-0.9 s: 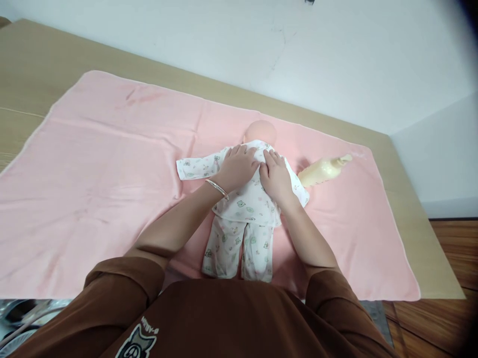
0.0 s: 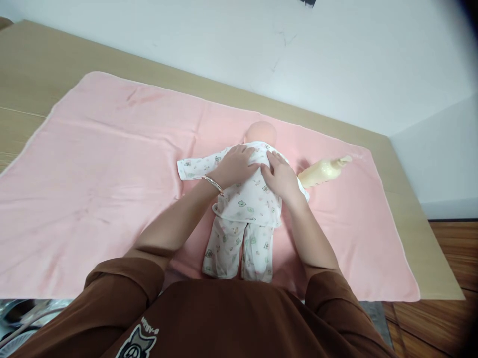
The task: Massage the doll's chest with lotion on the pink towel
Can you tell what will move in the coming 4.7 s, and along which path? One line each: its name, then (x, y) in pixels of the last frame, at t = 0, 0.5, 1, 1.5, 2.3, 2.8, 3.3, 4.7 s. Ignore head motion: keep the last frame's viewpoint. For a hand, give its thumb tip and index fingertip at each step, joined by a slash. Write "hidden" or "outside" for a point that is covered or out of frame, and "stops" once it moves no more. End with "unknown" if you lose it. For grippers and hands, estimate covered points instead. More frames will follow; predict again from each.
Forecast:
left hand: (256, 164)/(256, 152) (259, 165)/(260, 155) (260, 166)/(263, 158) (258, 160)/(256, 153) (248, 147)/(247, 158) (249, 148)/(248, 159) (251, 152)/(252, 153) (310, 148)/(322, 159)
right hand: (263, 166)/(265, 153) (266, 167)/(259, 156) (266, 168)/(259, 156) (265, 163)/(265, 151) (256, 169)/(257, 152) (257, 169)/(255, 154) (251, 187)/(252, 167) (341, 168)/(328, 166)

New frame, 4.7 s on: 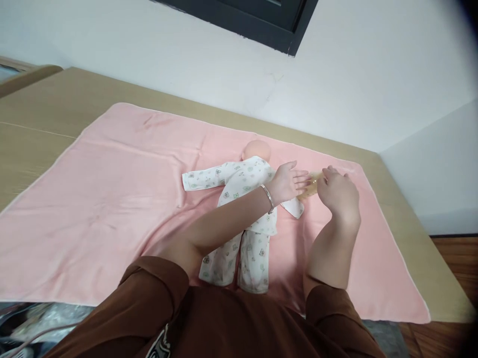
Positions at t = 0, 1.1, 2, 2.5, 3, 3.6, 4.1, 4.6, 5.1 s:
left hand: (297, 162)/(309, 171) (257, 164)/(282, 167) (257, 157)/(283, 155) (224, 133)/(252, 133) (274, 175)/(292, 181) (223, 137)/(253, 141) (244, 160)/(250, 164) (243, 161)/(250, 164) (247, 164)/(252, 168)
right hand: (326, 179)/(316, 178) (260, 181)/(269, 149) (244, 193)/(256, 156) (227, 213)/(226, 175) (258, 182)/(265, 152) (232, 191)/(234, 165) (247, 185)/(249, 170) (247, 183)/(249, 168) (250, 176)/(255, 164)

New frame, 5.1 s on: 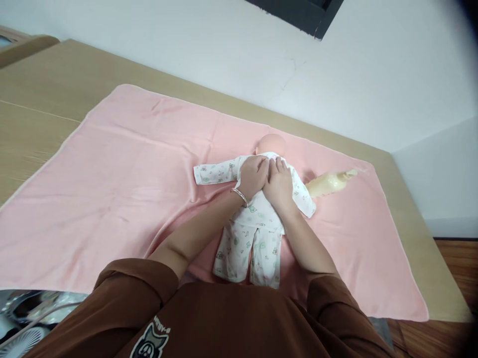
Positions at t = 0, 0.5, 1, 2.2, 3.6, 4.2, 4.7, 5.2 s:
left hand: (264, 159)/(269, 164) (265, 163)/(269, 160) (264, 163)/(268, 159) (267, 169)/(265, 164) stops
right hand: (266, 173)/(271, 159) (269, 174)/(270, 161) (263, 187)/(267, 169) (273, 175)/(276, 164) (273, 172)/(276, 160) (275, 176)/(276, 162) stops

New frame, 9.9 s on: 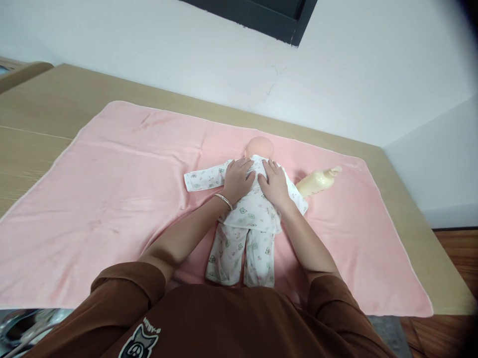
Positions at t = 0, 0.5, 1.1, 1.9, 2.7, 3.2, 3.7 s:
left hand: (253, 171)/(254, 162) (252, 172)/(251, 160) (252, 172)/(251, 161) (252, 170)/(251, 161) (247, 164)/(251, 160) (251, 162)/(252, 162) (305, 167)/(314, 164)
right hand: (261, 175)/(263, 161) (260, 176)/(262, 163) (264, 174)/(262, 163) (262, 173)/(266, 159) (255, 179)/(257, 163) (254, 179)/(253, 165) (337, 174)/(339, 157)

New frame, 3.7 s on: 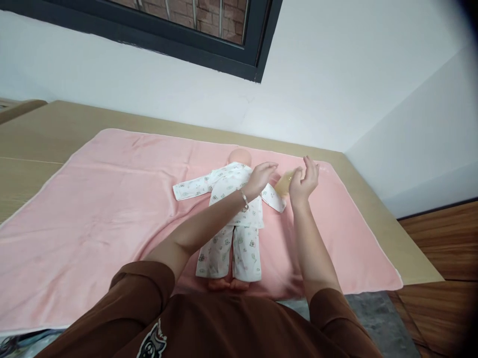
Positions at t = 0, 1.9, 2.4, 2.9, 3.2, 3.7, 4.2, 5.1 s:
right hand: (297, 172)/(298, 159) (200, 237)/(218, 177) (204, 261)/(219, 208) (194, 256)/(211, 194) (197, 252)/(214, 198) (213, 229)/(217, 191) (253, 187)/(255, 156) (236, 193)/(235, 180)

